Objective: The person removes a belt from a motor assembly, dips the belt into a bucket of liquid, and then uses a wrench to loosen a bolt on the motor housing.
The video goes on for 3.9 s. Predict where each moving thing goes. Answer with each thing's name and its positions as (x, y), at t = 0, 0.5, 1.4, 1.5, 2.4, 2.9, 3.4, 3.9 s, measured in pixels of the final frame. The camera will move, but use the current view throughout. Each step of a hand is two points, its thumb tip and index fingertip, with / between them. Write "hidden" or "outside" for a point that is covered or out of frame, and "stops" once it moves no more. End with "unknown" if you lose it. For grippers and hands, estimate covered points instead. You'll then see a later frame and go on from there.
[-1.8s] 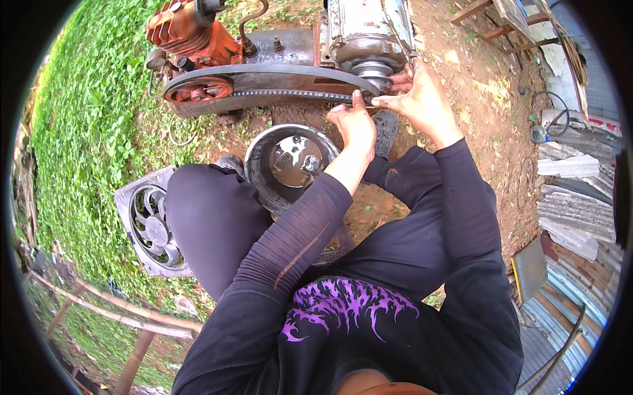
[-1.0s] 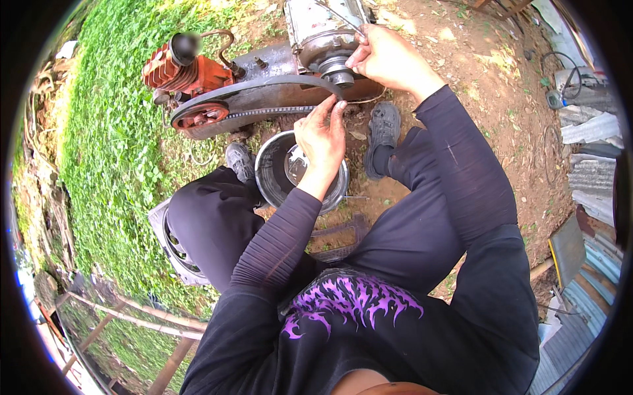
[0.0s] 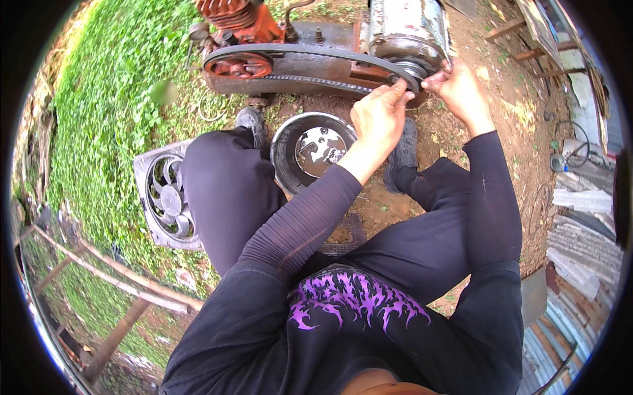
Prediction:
black toothed V-belt: (312, 50) (308, 43) (308, 49) (306, 51) (307, 47) (308, 52) (320, 57) (325, 58)
large silver combination wrench: (447, 51) (466, 43) hidden hidden hidden hidden (449, 68) (440, 56)
left hand: (409, 97)/(401, 83) (412, 97)/(413, 83) (413, 98)/(413, 88) (411, 99)/(411, 88) (418, 101)/(414, 84) (421, 107)/(415, 91) (409, 105)/(393, 72) (384, 110)/(374, 69)
right hand: (427, 80)/(436, 69) (448, 60)/(456, 67) (454, 32)/(442, 30) (448, 31)/(434, 31) (452, 25)/(443, 27) (451, 25)/(441, 27) (446, 26)/(439, 29) (427, 49)/(421, 53)

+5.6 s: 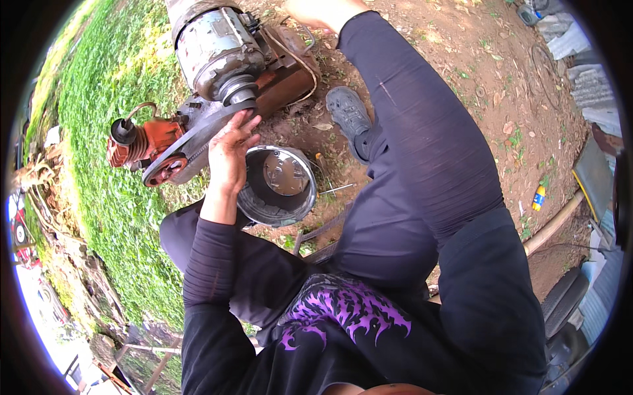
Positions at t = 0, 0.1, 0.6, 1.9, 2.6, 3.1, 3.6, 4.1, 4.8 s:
black toothed V-belt: (196, 128) (195, 131) (190, 135) (195, 113) (203, 113) (209, 107) (209, 108) (202, 114) (200, 114)
large silver combination wrench: hidden hidden (269, 12) (215, 40) (221, 38) (235, 7) outside (225, 10) (226, 9)
left hand: (241, 130)/(244, 111) (245, 131)/(249, 110) (260, 133)/(259, 102) (244, 97)/(255, 84) (236, 95)/(240, 98) (243, 88)/(252, 91) (242, 82)/(248, 90) (232, 89)/(247, 84) (215, 92)/(256, 57)
right hand: (287, 2)/(295, 6) (294, 5)/(303, 8) (283, 44)/(295, 41) (232, 87)/(238, 59) (232, 73)/(242, 48) (250, 57)/(265, 25) (256, 59)/(269, 38) (240, 56)/(257, 51) (248, 65)/(251, 61)

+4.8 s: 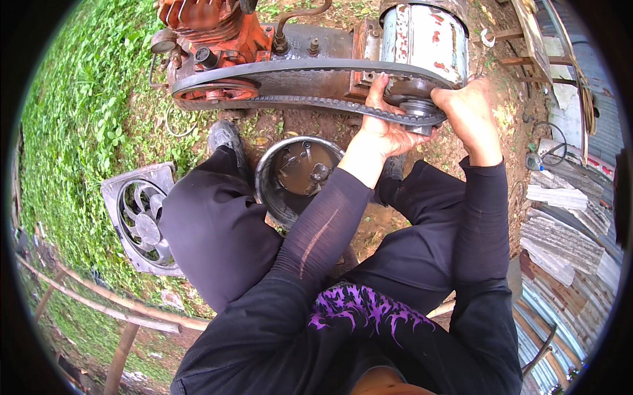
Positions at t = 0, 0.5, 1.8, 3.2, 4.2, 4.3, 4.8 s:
black toothed V-belt: (316, 63) (310, 55) (313, 83) (321, 99) (319, 82) stops
large silver combination wrench: (483, 57) (467, 50) (477, 91) (466, 76) (427, 87) (437, 87) (472, 78)
left hand: (374, 71)/(424, 84) (363, 62)/(412, 77) (378, 110)/(396, 111) (397, 125)/(408, 127) (363, 113)/(379, 115) (367, 114)/(380, 117) (376, 114)/(388, 119)
right hand: (437, 99)/(439, 97) (422, 95)/(433, 83) (423, 127)/(459, 107) (447, 107)/(461, 100) (415, 125)/(433, 110) (418, 125)/(440, 109) (423, 120)/(460, 99)

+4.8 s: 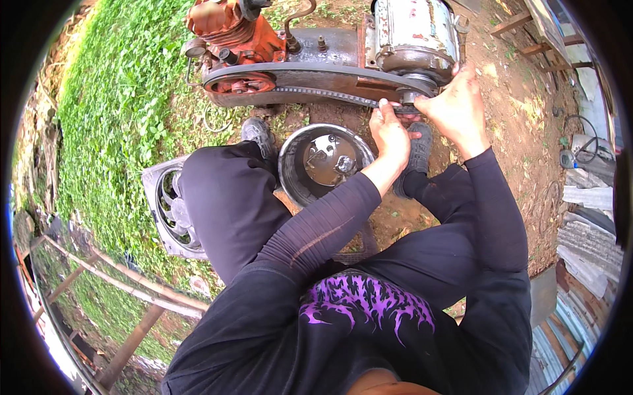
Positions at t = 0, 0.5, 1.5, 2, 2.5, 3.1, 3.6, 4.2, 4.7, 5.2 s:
black toothed V-belt: (320, 67) (316, 63) (327, 59) (320, 56) (318, 57) (324, 62) (324, 62) (324, 62) (316, 77) (301, 98)
large silver combination wrench: (462, 47) (463, 48) (472, 91) (401, 132) (398, 113) (410, 117) (409, 110) (401, 120) (496, 60) hidden
left hand: (383, 98)/(397, 103) (382, 96)/(397, 95) (392, 110)/(402, 103) (403, 90)/(386, 99) (404, 97)/(401, 92) (385, 108)/(366, 129) (385, 115)/(383, 121) (377, 102)/(371, 90) (374, 95)/(374, 97) (359, 134)/(350, 116)
right hand: (421, 94)/(457, 71) (428, 93)/(462, 70) (440, 107)/(459, 109) (391, 139)/(380, 141) (386, 117)/(375, 121) (408, 120)/(399, 119) (399, 113)/(391, 110) (394, 124)/(385, 132) (492, 69)/(491, 70) (443, 42)/(442, 39)

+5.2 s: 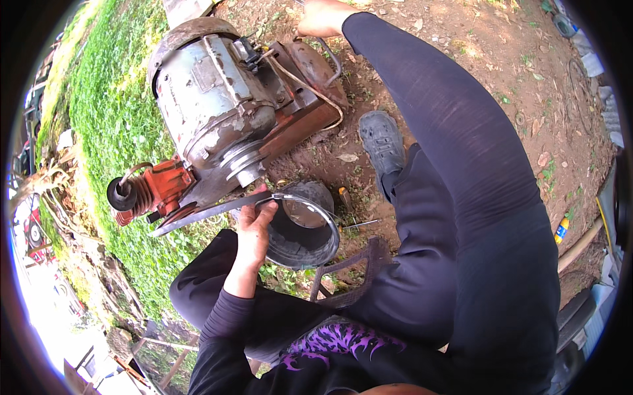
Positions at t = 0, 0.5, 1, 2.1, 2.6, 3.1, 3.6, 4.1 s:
black toothed V-belt: (213, 210) (222, 218) (222, 218) (214, 227) (217, 232) (220, 222) (210, 192) (180, 230)
large silver combination wrench: hidden hidden hidden (340, 21) (313, 60) (306, 67) (339, 39) (367, 101)
left hand: (273, 205)/(264, 187) (291, 213)/(277, 189) (299, 214)/(282, 187) (290, 219)/(289, 205) (297, 242)/(285, 215) (303, 224)/(293, 208) (306, 227)/(292, 204) (225, 242)/(211, 207)
right hand: (297, 27)/(300, 21) (265, 41)/(269, 35) (280, 49)/(283, 42) (282, 7)/(284, 11) (263, 35)/(264, 42) (265, 36)/(270, 43) (328, 40)/(326, 31) (358, 101)/(350, 87)

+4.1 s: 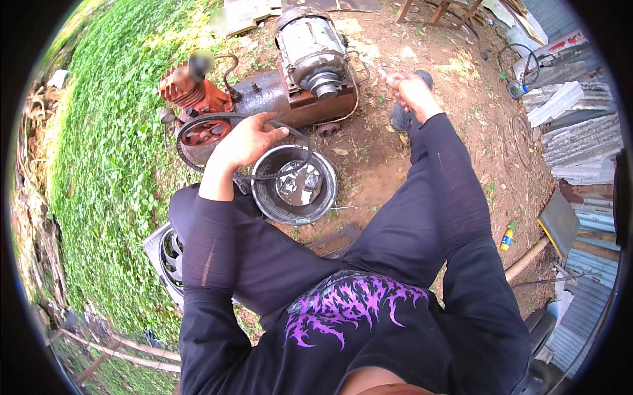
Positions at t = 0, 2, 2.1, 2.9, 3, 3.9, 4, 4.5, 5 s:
black toothed V-belt: (237, 117) (237, 120) (235, 120) (235, 117) (239, 119) (275, 130) stops
large silver combination wrench: (393, 84) (315, 191) (317, 185) (311, 137) (306, 137) (265, 109) (266, 110) (263, 112) (259, 112)
silver combination wrench: hidden (307, 200) (308, 196) (303, 143) (302, 145) (348, 81) stops
left hand: (285, 130)/(269, 114) (229, 132)/(222, 119) (230, 130)/(223, 117) (291, 140)/(293, 142) (286, 134)/(288, 136) (281, 64)/(270, 58) (284, 65)/(270, 59) stops
right hand: (391, 81)/(385, 78) (311, 196)/(309, 192) (312, 191)/(311, 188) (334, 147)/(329, 143) (328, 148)/(324, 144) (361, 85)/(357, 82) (360, 89)/(356, 86) stops

